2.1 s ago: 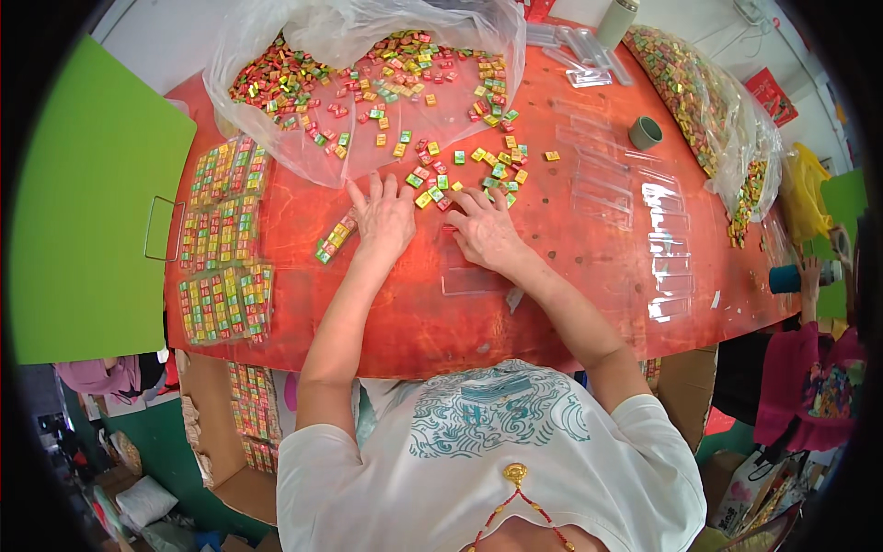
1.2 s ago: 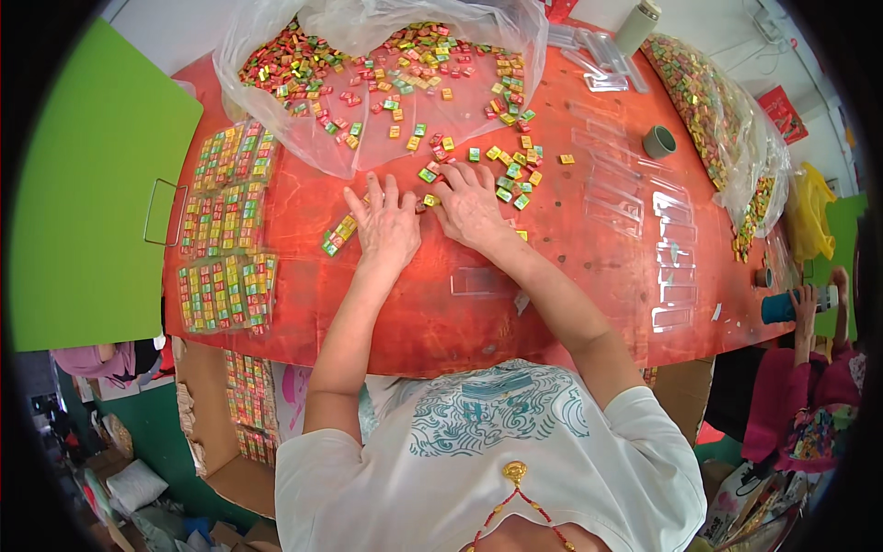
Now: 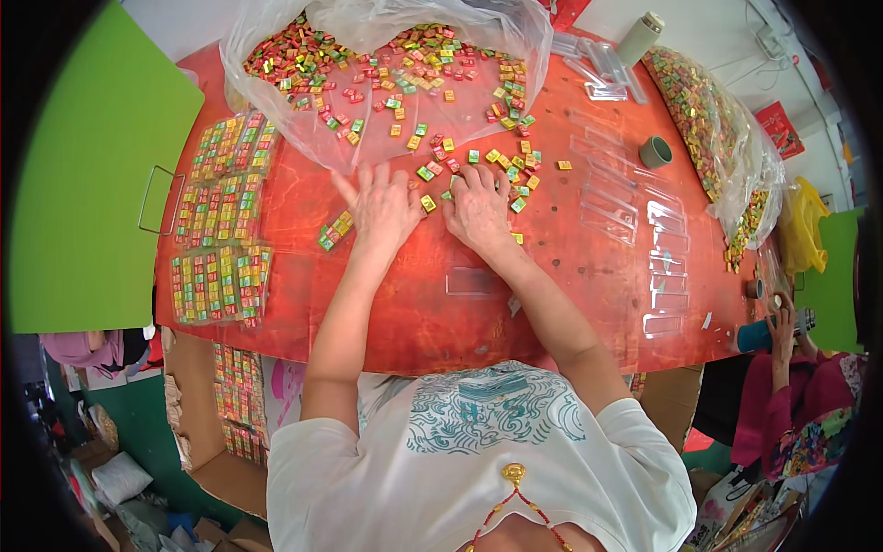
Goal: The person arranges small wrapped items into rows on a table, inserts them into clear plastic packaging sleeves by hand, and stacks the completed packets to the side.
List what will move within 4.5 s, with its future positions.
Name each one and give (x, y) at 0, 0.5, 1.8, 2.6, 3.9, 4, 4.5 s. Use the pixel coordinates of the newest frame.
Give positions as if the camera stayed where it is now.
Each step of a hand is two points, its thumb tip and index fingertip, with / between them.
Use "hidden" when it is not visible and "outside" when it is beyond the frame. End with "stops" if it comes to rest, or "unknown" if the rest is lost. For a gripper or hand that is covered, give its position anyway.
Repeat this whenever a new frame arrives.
row of wrapped candies: hidden (426, 207) (436, 206) (448, 200) (447, 201) (448, 202) (435, 207)
left hand: (413, 192)/(401, 185) (408, 224)/(394, 214) (437, 224)/(430, 195) (445, 208)/(439, 185) (448, 217)/(450, 194) (447, 216)/(449, 193) (408, 231)/(398, 197)
right hand: (449, 202)/(456, 185) (470, 191)/(472, 183) (449, 204)/(454, 191) (469, 200)/(477, 187) (472, 196)/(479, 192) (472, 200)/(478, 195) (474, 207)/(466, 186)

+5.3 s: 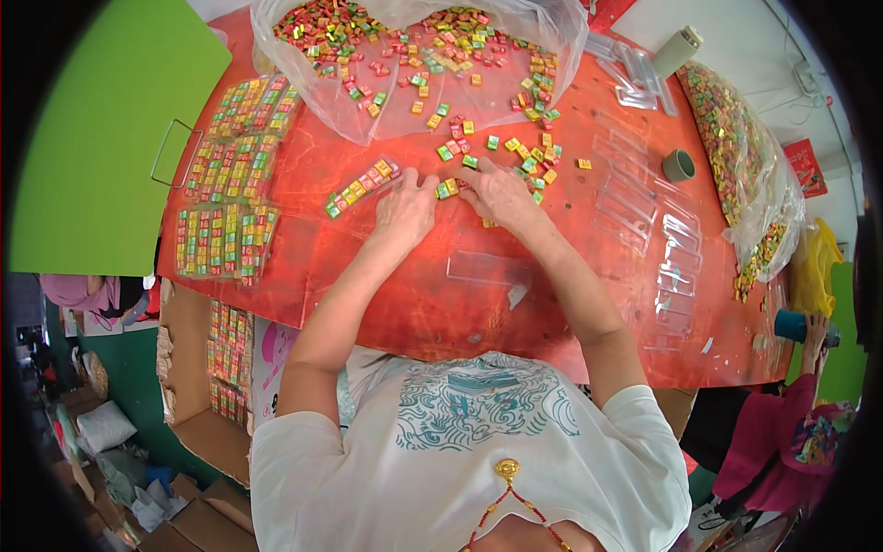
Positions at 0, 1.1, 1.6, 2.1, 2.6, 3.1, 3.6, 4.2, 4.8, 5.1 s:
clear plastic sleeve: (476, 239) (495, 245) (480, 249) (460, 253) (445, 291) stops
clear plastic sleeve: (481, 266) (481, 266) (481, 266) (492, 283) (505, 266) stops
row of wrapped candies: (446, 188) (496, 245) (481, 249) (461, 254) (445, 291) stops
left hand: (431, 201)/(430, 181) (479, 279)/(482, 225) (463, 274)/(461, 220) (437, 295)/(444, 253) (453, 251)/(457, 232) (478, 194)/(474, 179) (469, 219)/(462, 208) (482, 227)/(478, 216) (495, 208)/(504, 197) (471, 214)/(464, 205)
right hand: (462, 194)/(453, 172) (525, 253)/(522, 234) (517, 257)/(516, 241) (530, 299)/(530, 291) (529, 239)/(537, 232) (523, 226)/(529, 216) (528, 232)/(532, 225) (516, 227)/(523, 221) (525, 226)/(534, 227) (522, 229)/(532, 230)

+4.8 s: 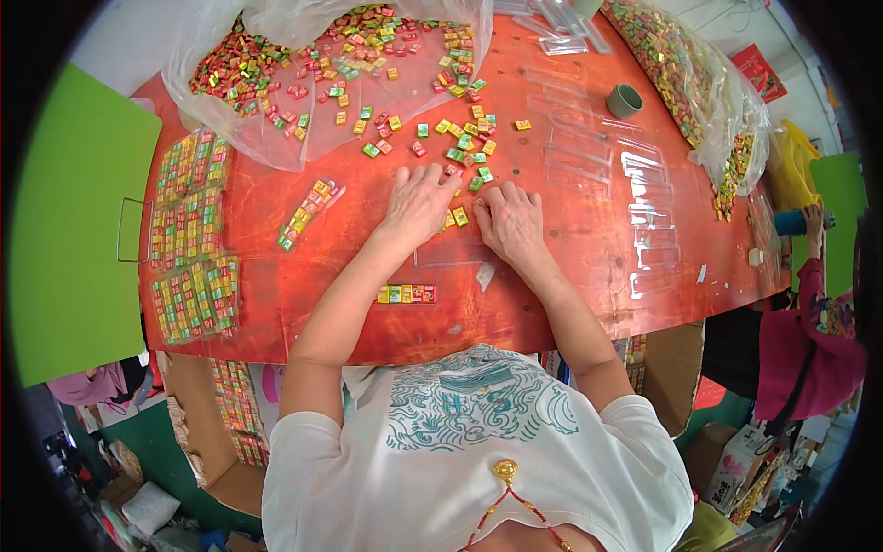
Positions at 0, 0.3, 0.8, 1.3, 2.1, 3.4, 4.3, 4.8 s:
clear plastic sleeve: (450, 254) (450, 254) (450, 254) (450, 254) (450, 254) (450, 254) (477, 251) (460, 245)
row of wrapped candies: (453, 218) (446, 219) (445, 220) (448, 217) (449, 216) (466, 249) (473, 247) (454, 244)
left hand: (444, 195)/(450, 182) (422, 208)/(412, 202) (421, 232)/(416, 220) (429, 233)/(419, 218) (432, 237)/(425, 217) (451, 259)/(452, 239) (473, 282)/(472, 227) (471, 276)/(476, 230)
right hand: (479, 206)/(488, 204) (476, 209)/(486, 208) (484, 208)/(483, 192) (482, 193)/(478, 178) (494, 200)/(500, 197) (480, 250)/(484, 237) (500, 254)/(496, 234) (482, 191)/(487, 184)

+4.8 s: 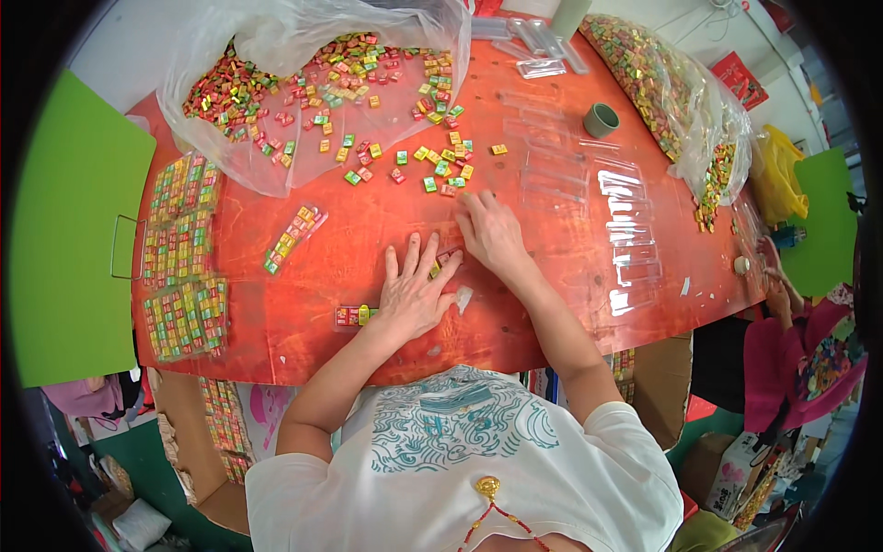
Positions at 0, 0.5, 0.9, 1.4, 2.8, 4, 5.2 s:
filled clear candy packet: (292, 239) (292, 239) (292, 239) (292, 239) (306, 234) (306, 234) (235, 182)
clear plastic sleeve: (359, 316) (359, 316) (359, 316) (359, 316) (358, 293) (314, 228) (238, 178)
clear plastic sleeve: (435, 268) (408, 236) (401, 246) (395, 234) (305, 234) (298, 237) (233, 182)
row of wrapped candies: (359, 316) (359, 316) (359, 316) (359, 316) (358, 293) (314, 228) (238, 178)
row of wrapped candies: (435, 268) (408, 240) (403, 245) (401, 233) (316, 228) (316, 232) (240, 181)
left hand: (451, 298)/(456, 253) (420, 261)/(413, 229) (393, 238)/(389, 212) (400, 266)/(387, 222) (316, 250)/(312, 211) (313, 262)/(291, 228) (255, 186)/(223, 183)
right hand: (461, 215)/(466, 208) (452, 202)/(458, 198) (428, 222)/(433, 217) (425, 218)/(436, 216) (391, 297)/(364, 267) (323, 226)/(327, 190) (307, 245)/(301, 202)

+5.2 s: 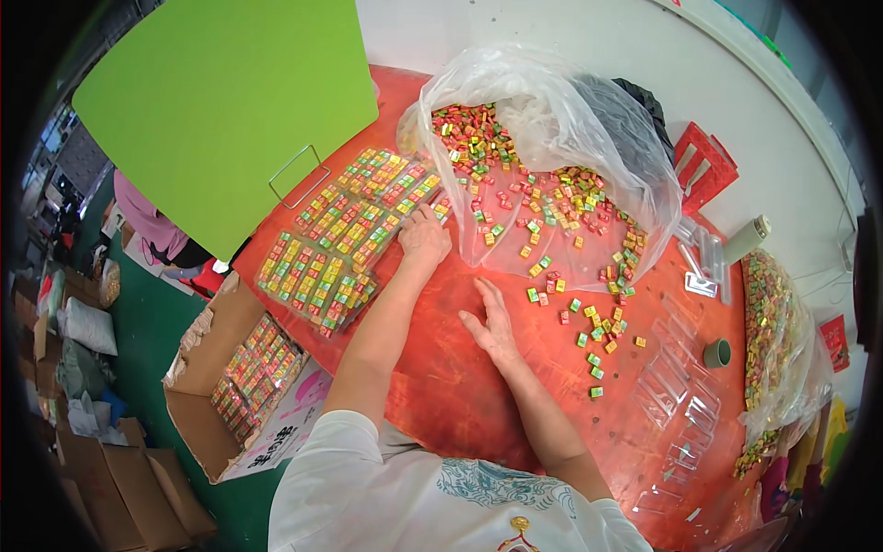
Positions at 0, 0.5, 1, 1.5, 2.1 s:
left hand: (443, 231)/(419, 206) (440, 246)/(443, 214) (437, 244)/(441, 211) (535, 388)/(556, 361) (532, 373)/(550, 346)
right hand: (460, 314)/(477, 278) (457, 318)/(468, 287) (485, 337)/(498, 306) (519, 417)/(546, 395) (530, 406)/(550, 388)

